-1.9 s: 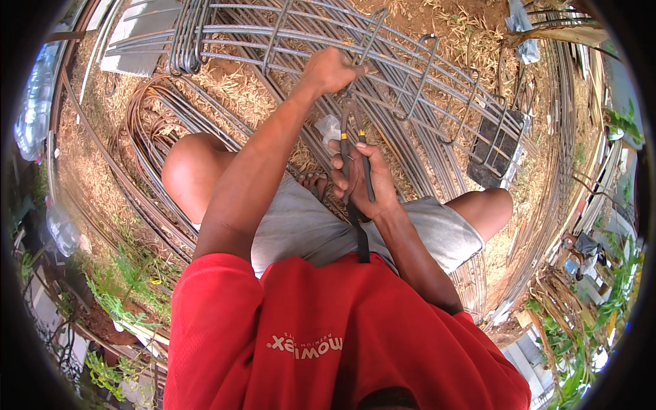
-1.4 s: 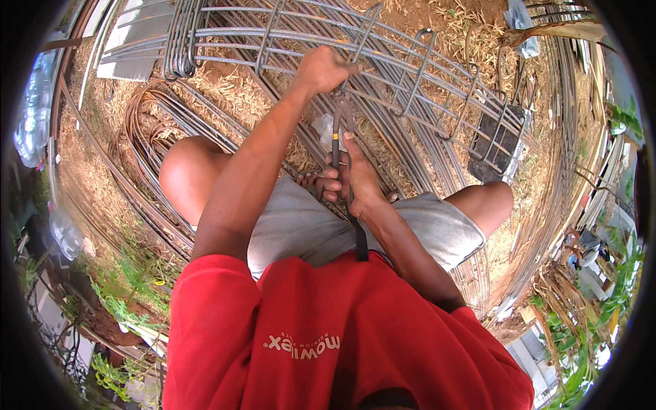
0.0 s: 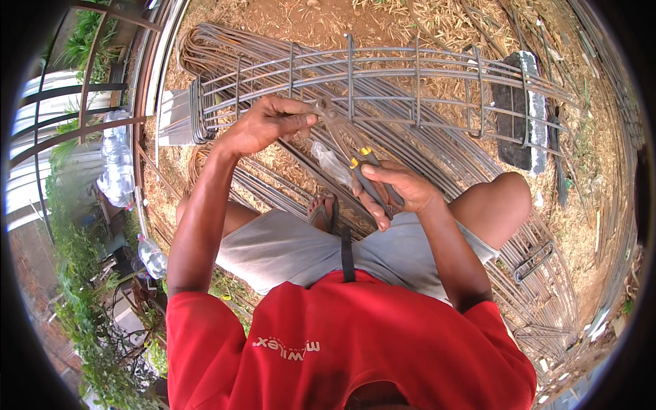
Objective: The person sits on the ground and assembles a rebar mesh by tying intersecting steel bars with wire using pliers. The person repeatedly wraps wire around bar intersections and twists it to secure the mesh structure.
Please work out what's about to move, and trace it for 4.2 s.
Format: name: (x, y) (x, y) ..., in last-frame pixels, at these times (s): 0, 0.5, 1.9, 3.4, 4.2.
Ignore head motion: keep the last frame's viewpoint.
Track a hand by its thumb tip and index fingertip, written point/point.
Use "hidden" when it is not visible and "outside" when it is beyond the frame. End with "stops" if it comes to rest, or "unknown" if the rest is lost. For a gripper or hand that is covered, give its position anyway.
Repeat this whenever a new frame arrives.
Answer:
black-handled pliers with yellow bands: (360, 159) (344, 179) hidden hidden (362, 160)
short piece of thin tie wire: hidden hidden (398, 132) (372, 153) (304, 165)
left hand: (315, 119)/(314, 126) (274, 116)/(275, 116) (409, 106)/(405, 103) (300, 135)/(299, 115) (253, 131)/(252, 114)
right hand: (369, 162)/(355, 195) (364, 193)/(353, 168) (406, 141)/(385, 145) (372, 145)/(366, 143) (304, 163)/(303, 162)

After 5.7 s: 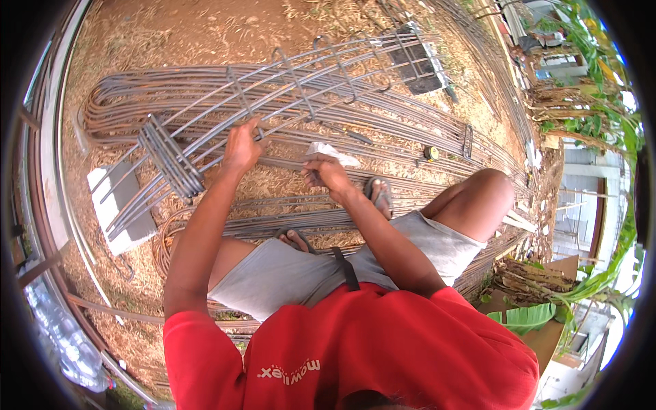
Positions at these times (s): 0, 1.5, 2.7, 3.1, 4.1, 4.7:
short piece of thin tie wire: (309, 167) (257, 145) (245, 146) (258, 138) stops
left hand: (267, 141)/(263, 125) (242, 141)/(234, 140) (245, 149)/(244, 141) (259, 131)/(248, 140) stops
right hand: (308, 164)/(302, 162) (267, 140)/(263, 143) (254, 144)/(258, 152) (258, 142)/(263, 152) (259, 139)/(260, 145) (261, 136)/(262, 148)

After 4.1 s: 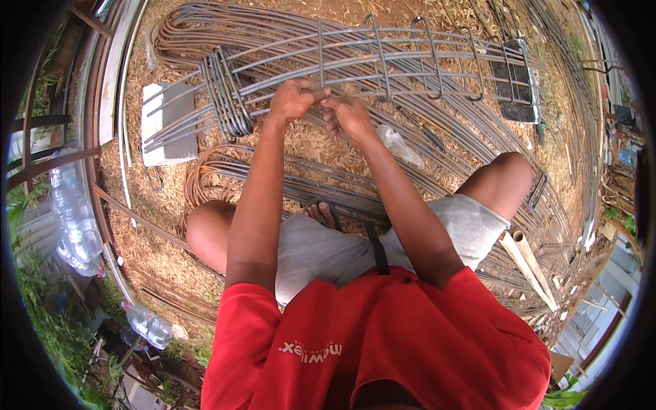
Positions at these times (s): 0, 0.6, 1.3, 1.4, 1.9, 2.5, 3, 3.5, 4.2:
right hand: (325, 101)/(325, 107) (328, 98)/(325, 111) (333, 104)/(327, 114) (333, 105)/(331, 112) (333, 112)/(333, 107) (333, 112)/(333, 108) (332, 112)/(332, 106) (323, 105)/(327, 111) (405, 133)/(411, 130)

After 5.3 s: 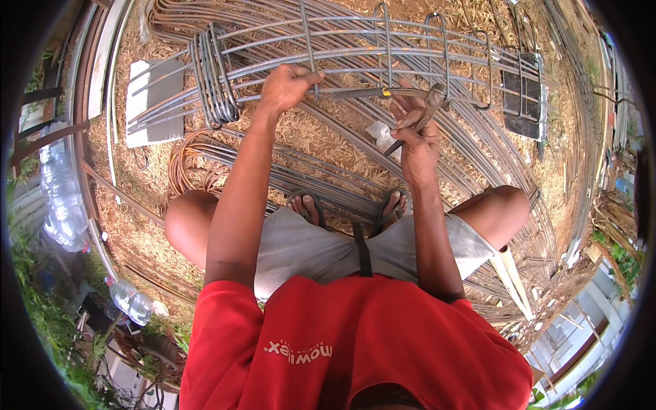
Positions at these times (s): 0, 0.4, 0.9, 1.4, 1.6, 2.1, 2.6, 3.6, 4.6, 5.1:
black-handled pliers with yellow bands: (405, 105) (341, 119) (342, 135) (332, 138) (332, 147) (347, 132) (337, 142) (346, 140) (333, 144) (326, 142)
right hand: (395, 132)/(400, 124) (345, 135)/(331, 127) (352, 132)/(342, 129) (324, 137)/(333, 136) (324, 127)/(324, 132) (336, 125)/(351, 129) (328, 124)/(334, 133) (348, 146)/(345, 152) (339, 133)/(324, 152) (331, 136)/(322, 168)

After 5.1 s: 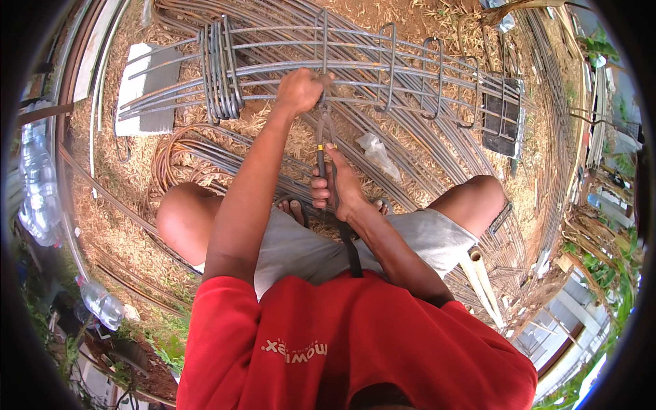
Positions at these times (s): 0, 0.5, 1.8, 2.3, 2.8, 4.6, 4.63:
black-handled pliers with yellow bands: (325, 149) (371, 165) (395, 158) stops
looped bundle of dark tie wire: (515, 164) (515, 164) (515, 164) (515, 164) (515, 164) (507, 144) (508, 144)
left hand: (335, 78)/(315, 95) (328, 76)/(307, 92) (371, 109)/(375, 94) (367, 105)/(371, 98) (362, 95)/(360, 87) (493, 137)/(495, 135) (492, 138)/(495, 135)
right hand: (330, 143)/(319, 174) (364, 174)/(374, 180) (510, 272)/(500, 257) (500, 283)/(495, 269) (474, 222)/(469, 215) (498, 141)/(505, 141) (498, 142)/(505, 142)

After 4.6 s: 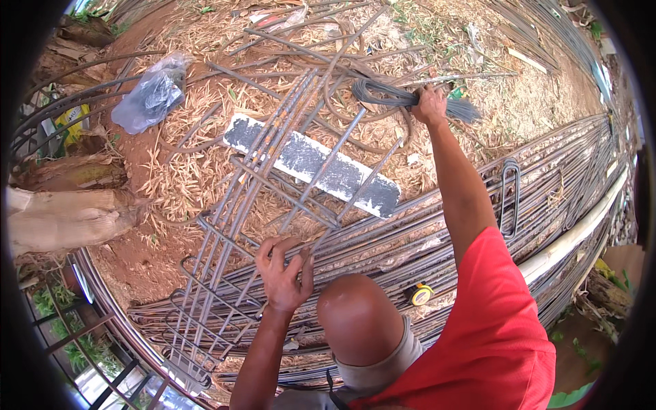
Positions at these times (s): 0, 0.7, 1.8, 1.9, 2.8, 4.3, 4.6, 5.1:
looped bundle of dark tie wire: (415, 99) (555, 135) (263, 392) (270, 389) (261, 377) stops
bunch of rectangular steel stirrups: (190, 369) (190, 369) (190, 369) (190, 369) (190, 369) (189, 356) (182, 365) (178, 377)
left hand: (308, 260)/(307, 253) (312, 251)/(308, 244) (142, 380)/(139, 366) (144, 378)/(140, 365) (151, 373)/(150, 363) (186, 350)/(174, 349) (176, 358)/(166, 356) (198, 367)/(193, 365)
right hand: (407, 108)/(416, 91) (499, 147)/(501, 143) (271, 395)/(259, 384) (279, 394)/(266, 384) (209, 397)/(206, 387) (168, 377)/(167, 368) stops

